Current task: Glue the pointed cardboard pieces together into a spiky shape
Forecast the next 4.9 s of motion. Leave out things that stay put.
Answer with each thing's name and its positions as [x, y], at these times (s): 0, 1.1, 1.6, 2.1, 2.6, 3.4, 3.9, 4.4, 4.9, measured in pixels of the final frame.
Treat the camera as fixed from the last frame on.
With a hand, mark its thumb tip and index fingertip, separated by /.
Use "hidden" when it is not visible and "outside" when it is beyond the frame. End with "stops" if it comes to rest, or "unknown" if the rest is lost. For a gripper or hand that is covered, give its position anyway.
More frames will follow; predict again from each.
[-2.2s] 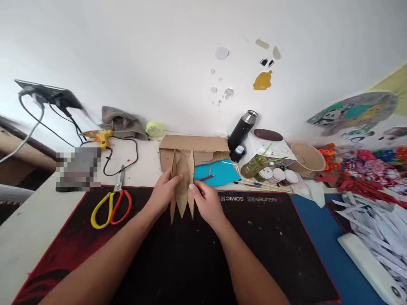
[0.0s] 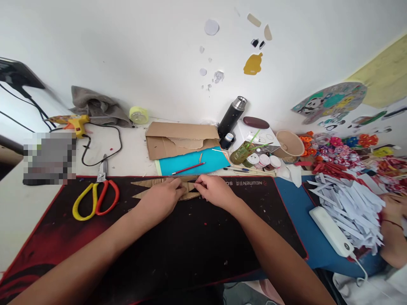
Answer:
three-pointed brown cardboard cutout: [173, 190] [173, 190] [170, 201] [170, 206] [175, 206] [179, 208] stops
left hand: [177, 192]/[184, 192] [180, 191]/[188, 190] [180, 184]/[174, 186] [183, 181]/[175, 186] [184, 175]/[177, 180] [186, 183]/[181, 182] [186, 182]/[181, 180] [186, 180]/[180, 181] [186, 179]/[184, 179]
right hand: [196, 185]/[196, 190] [191, 190]/[192, 191] [194, 183]/[193, 185] [188, 181]/[192, 181] [185, 177]/[186, 172] [185, 184]/[189, 183] stops

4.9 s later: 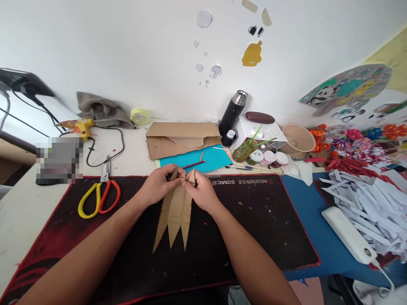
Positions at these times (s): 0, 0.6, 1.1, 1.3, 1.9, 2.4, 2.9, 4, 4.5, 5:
three-pointed brown cardboard cutout: [176, 208] [174, 209] [174, 209] [175, 208] [176, 205] [178, 207] [178, 205] [173, 199] [175, 203] [174, 203]
right hand: [183, 181]/[187, 182] [181, 182]/[187, 184] [181, 184]/[186, 186] [182, 182]/[185, 182] [184, 181]/[184, 179] [184, 182]/[184, 179] [184, 181]/[184, 179] [182, 180]/[180, 168] [182, 182]/[182, 166] [183, 182]/[183, 165]

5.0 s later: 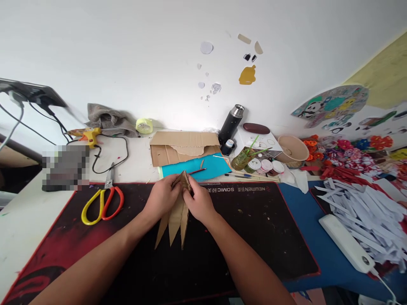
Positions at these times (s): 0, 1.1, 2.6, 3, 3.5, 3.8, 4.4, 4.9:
three-pointed brown cardboard cutout: [176, 210] [177, 211] [177, 210] [177, 211] [189, 193] [183, 185] [192, 171] [170, 176]
left hand: [180, 182]/[182, 185] [186, 183]/[186, 187] [185, 187]/[190, 180] [184, 187]/[186, 169] [185, 196]/[190, 180] [175, 181]/[172, 177] [185, 184]/[186, 180] [157, 162]/[153, 164]
right hand: [185, 189]/[184, 173] [185, 188]/[184, 173] [186, 188]/[185, 170] [186, 188]/[183, 174] [201, 177]/[199, 173] [196, 179]/[198, 181] [205, 172]/[206, 176] [187, 186]/[181, 186]

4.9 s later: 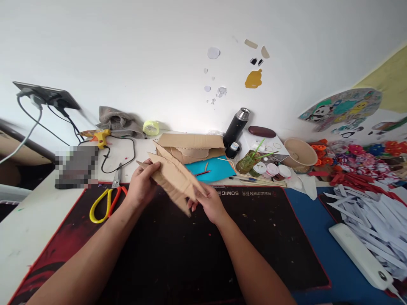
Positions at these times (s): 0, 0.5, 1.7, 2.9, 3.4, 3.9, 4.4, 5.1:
three-pointed brown cardboard cutout: [175, 178] [187, 215] [183, 211] [185, 209] [189, 203] [189, 201] [187, 207] [187, 207]
left hand: [163, 163]/[158, 165] [190, 189]/[185, 191] [193, 190]/[190, 185] [186, 187]/[183, 184] [188, 183]/[186, 177] [188, 184]/[188, 180] [193, 185]/[193, 183] [195, 185]/[193, 179]
right hand: [191, 188]/[185, 188] [195, 183]/[189, 185] [190, 190]/[190, 188] [194, 184]/[191, 181] [196, 182]/[192, 176] [197, 182]/[191, 178] [193, 185]/[190, 182] [194, 183]/[190, 183]

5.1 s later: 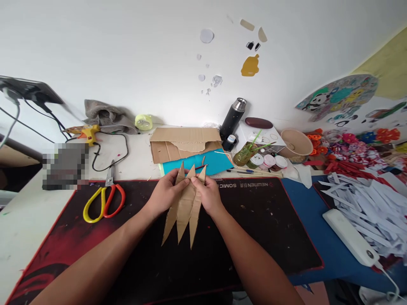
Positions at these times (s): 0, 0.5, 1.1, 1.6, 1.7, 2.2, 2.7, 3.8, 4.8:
three-pointed brown cardboard cutout: [185, 202] [180, 197] [182, 202] [182, 202] [181, 202] [184, 204] [184, 207] stops
left hand: [192, 179]/[190, 173] [183, 174]/[181, 171] [182, 179]/[181, 177] [180, 181]/[181, 176] [180, 180]/[181, 176] [179, 183]/[178, 181] [181, 185]/[183, 183] [181, 185]/[185, 183] [183, 186]/[188, 180]

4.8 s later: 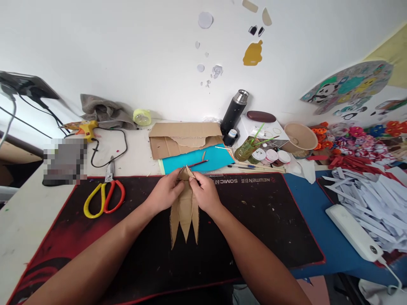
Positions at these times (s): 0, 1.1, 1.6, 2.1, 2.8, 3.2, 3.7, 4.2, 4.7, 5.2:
three-pointed brown cardboard cutout: [185, 205] [184, 202] [187, 193] [184, 184] [180, 201] [184, 201] stops
left hand: [183, 181]/[188, 175] [184, 180]/[188, 176] [189, 175]/[187, 159] [185, 180]/[190, 175] [188, 178]/[185, 179] [186, 174]/[185, 168] [186, 174]/[188, 170] [189, 173]/[189, 171] stops
right hand: [190, 177]/[184, 180] [191, 176]/[184, 177] [198, 171]/[194, 171] [196, 170]/[195, 173] [191, 174]/[190, 175] [194, 173]/[192, 175] stops

